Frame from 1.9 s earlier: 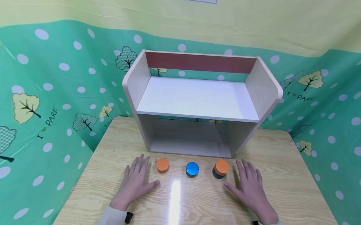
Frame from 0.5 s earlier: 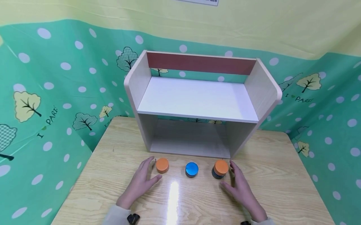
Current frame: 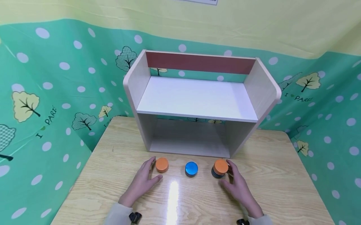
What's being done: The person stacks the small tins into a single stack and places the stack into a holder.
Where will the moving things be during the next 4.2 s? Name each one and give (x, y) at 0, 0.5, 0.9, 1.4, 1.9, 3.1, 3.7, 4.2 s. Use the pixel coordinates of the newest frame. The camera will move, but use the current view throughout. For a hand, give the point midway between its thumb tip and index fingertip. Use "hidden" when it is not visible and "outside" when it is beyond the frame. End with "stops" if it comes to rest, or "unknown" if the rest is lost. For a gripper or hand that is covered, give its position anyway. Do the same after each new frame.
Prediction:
orange round tin: (162, 164) (162, 164) (162, 164) (162, 164) (162, 164) (167, 162) (174, 159) (181, 156)
left hand: (156, 168) (156, 166) (157, 165) (158, 165) (157, 165) (163, 162) (169, 158) (176, 156)

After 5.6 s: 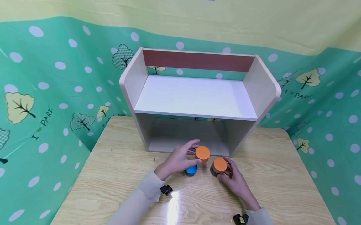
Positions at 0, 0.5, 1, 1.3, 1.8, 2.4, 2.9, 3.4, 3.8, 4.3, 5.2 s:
orange round tin: (202, 153) (214, 156) (221, 159) stops
left hand: (199, 152) (211, 155) (219, 157) (220, 159) (221, 160) (216, 160) (203, 157) (194, 159) (189, 161) (187, 162) (188, 168)

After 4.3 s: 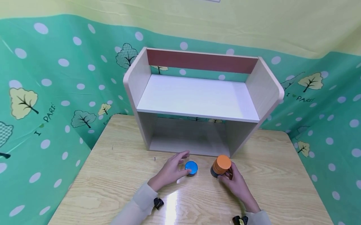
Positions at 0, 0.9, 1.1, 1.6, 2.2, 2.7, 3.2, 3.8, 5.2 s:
shiny blue round tin: (192, 168) (191, 168) (191, 168) (191, 168) (191, 167) (193, 164) (196, 160) (204, 154) (227, 158)
left hand: (188, 163) (188, 168) (189, 169) (189, 169) (190, 169) (192, 166) (195, 162) (202, 156) (226, 160)

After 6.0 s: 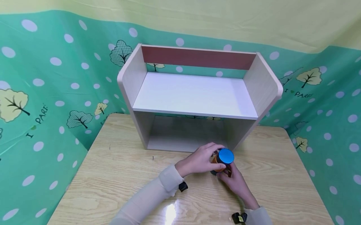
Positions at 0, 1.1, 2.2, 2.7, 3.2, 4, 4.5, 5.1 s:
left hand: (224, 158) (211, 163) (211, 166) (212, 167) (213, 168) (212, 168) (212, 168) (209, 168)

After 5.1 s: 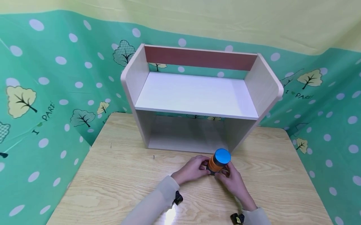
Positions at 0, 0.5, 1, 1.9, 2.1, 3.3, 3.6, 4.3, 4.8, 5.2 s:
orange round tin: (217, 164) (210, 165) (202, 165) (194, 163) (194, 162) (196, 156) (197, 153) (200, 145) (199, 140) (199, 136)
shiny blue round tin: (222, 157) (214, 157) (205, 156) (197, 154) (196, 152) (200, 145) (201, 141) (203, 132) (203, 127) (204, 122)
orange round tin: (215, 168) (208, 169) (199, 168) (192, 167) (192, 167) (194, 161) (195, 158) (197, 151) (197, 147) (197, 143)
dark blue round tin: (213, 173) (206, 173) (198, 173) (191, 172) (191, 171) (193, 166) (194, 164) (196, 158) (195, 154) (195, 150)
left hand: (210, 168) (202, 168) (194, 169) (188, 167) (187, 166) (189, 160) (190, 158) (192, 153) (191, 149) (190, 145)
right hand: (216, 168) (209, 168) (200, 168) (194, 166) (194, 165) (196, 160) (197, 157) (200, 152) (199, 148) (199, 143)

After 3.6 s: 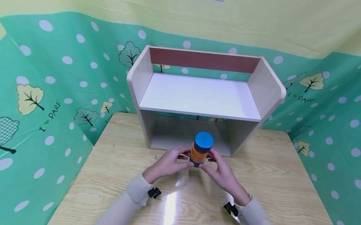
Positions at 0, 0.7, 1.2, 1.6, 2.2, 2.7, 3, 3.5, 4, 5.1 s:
orange round tin: (200, 154) (202, 146) (202, 141) (202, 137) (204, 129) (207, 120) (208, 114) (210, 100) (209, 90) (206, 82)
shiny blue round tin: (204, 142) (206, 133) (206, 128) (207, 123) (209, 114) (213, 105) (214, 98) (216, 82) (215, 71) (211, 66)
orange round tin: (198, 159) (200, 152) (200, 148) (200, 144) (202, 137) (204, 130) (205, 124) (206, 113) (205, 102) (203, 94)
dark blue round tin: (196, 164) (199, 158) (197, 155) (198, 151) (200, 145) (202, 139) (202, 134) (203, 123) (203, 113) (201, 105)
left hand: (193, 159) (195, 153) (193, 150) (193, 145) (195, 140) (197, 133) (197, 128) (198, 116) (198, 105) (196, 98)
right hand: (200, 158) (203, 152) (202, 148) (202, 144) (205, 137) (207, 130) (208, 126) (209, 113) (208, 102) (205, 94)

